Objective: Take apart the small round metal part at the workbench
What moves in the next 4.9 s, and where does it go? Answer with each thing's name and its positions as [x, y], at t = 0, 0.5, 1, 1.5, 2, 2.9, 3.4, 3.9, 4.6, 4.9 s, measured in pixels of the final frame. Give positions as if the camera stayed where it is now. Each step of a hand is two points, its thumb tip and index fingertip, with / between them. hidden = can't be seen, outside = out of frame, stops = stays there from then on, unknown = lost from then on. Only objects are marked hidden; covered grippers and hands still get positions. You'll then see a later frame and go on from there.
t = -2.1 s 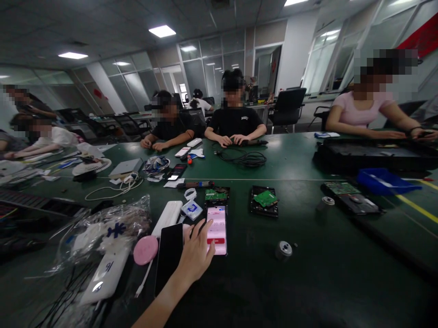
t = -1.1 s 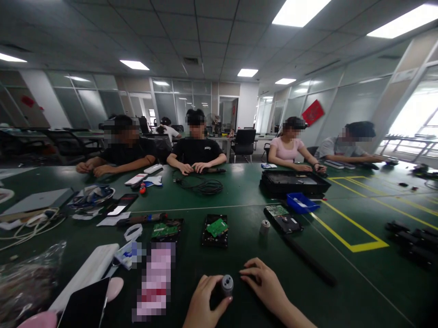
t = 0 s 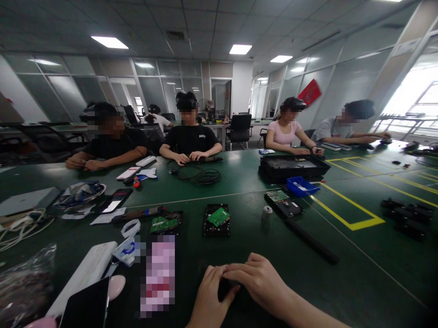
left hand: [234, 286]/[233, 273] [227, 298]/[228, 261] [234, 275]/[238, 268] [213, 262]/[212, 247] [229, 276]/[231, 271] [233, 276]/[235, 269] [232, 278]/[233, 271] [235, 286]/[232, 262] stops
right hand: [235, 277]/[223, 278] [237, 282]/[233, 258] [236, 289]/[231, 271] [234, 294]/[230, 273] [235, 293]/[230, 274] [235, 292]/[231, 275] [236, 291]/[230, 275] [238, 292]/[230, 273] [230, 276]/[229, 275] [230, 274]/[231, 277]

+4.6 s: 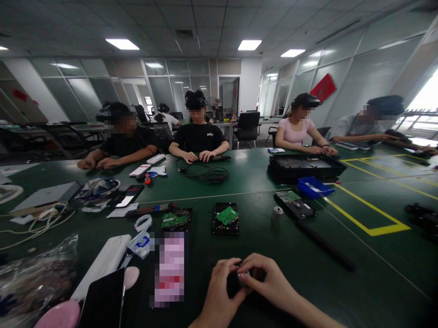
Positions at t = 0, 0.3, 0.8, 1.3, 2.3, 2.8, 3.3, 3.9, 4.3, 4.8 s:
small silver cylindrical motor: [244, 278] [243, 277] [243, 276] [236, 285] [238, 299] [236, 298] [239, 298] [242, 312] stops
left hand: [244, 287]/[241, 263] [245, 289]/[241, 263] [246, 290]/[243, 268] [244, 299]/[237, 280] [244, 312]/[241, 291] [241, 310]/[239, 288] [241, 314]/[240, 290] outside/[243, 302] stops
right hand: [241, 276]/[240, 275] [242, 274]/[242, 276] [256, 268]/[255, 269] [256, 273]/[253, 269] [245, 286]/[242, 286] [238, 298]/[232, 293] [257, 283]/[256, 284] [266, 286]/[262, 284] [242, 299]/[239, 299] [244, 310]/[241, 310]

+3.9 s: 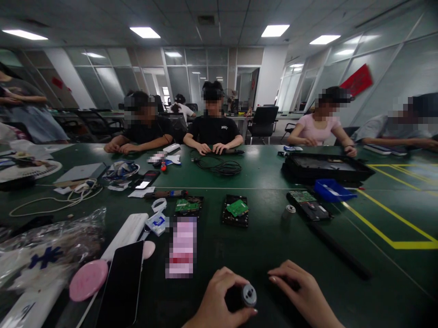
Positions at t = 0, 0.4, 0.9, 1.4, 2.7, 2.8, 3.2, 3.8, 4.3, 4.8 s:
right hand: [273, 277]/[268, 275] [249, 284]/[246, 284] [251, 294]/[248, 294] [250, 296]/[249, 294] [250, 297]/[246, 293] [249, 299]/[245, 294] [249, 297]/[247, 293] [264, 279]/[263, 273] [265, 281]/[262, 275] [250, 292]/[247, 293]

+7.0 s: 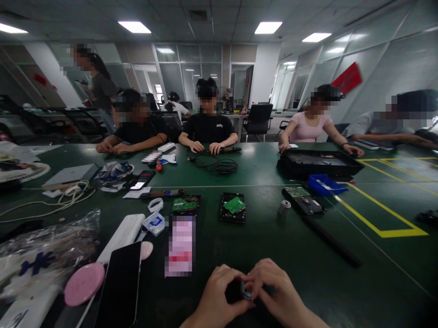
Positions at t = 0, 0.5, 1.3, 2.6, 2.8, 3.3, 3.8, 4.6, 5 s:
right hand: [250, 284]/[252, 297] [253, 289]/[253, 302] [253, 290]/[254, 297] [256, 296]/[252, 306] [254, 291]/[251, 301] [262, 266]/[276, 279] [262, 264]/[275, 268] [247, 290]/[263, 307] [246, 291]/[262, 305]

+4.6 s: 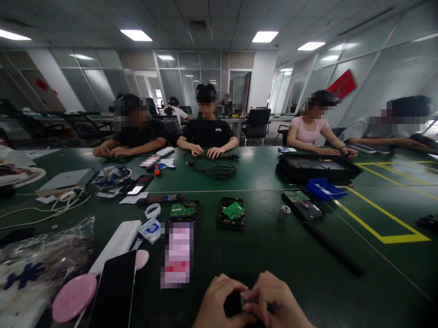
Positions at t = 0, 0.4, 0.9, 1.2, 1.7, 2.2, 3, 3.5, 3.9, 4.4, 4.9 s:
right hand: [247, 303]/[265, 322] [246, 305]/[263, 320] [259, 269]/[272, 280] [260, 278]/[271, 281] [248, 303]/[268, 322] [252, 299]/[265, 322] [251, 301]/[259, 318] [258, 293]/[270, 316] [261, 287]/[262, 282] [263, 283]/[260, 278] [264, 282]/[261, 278]

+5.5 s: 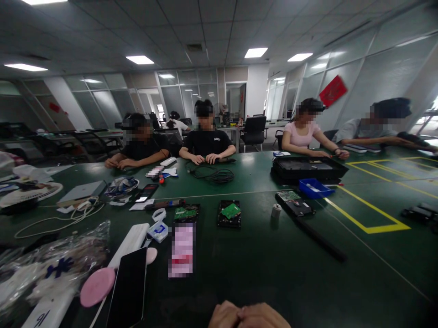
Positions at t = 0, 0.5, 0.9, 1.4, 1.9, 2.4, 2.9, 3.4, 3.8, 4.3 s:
small silver cylindrical motor: [243, 297] [245, 310] [247, 322] stops

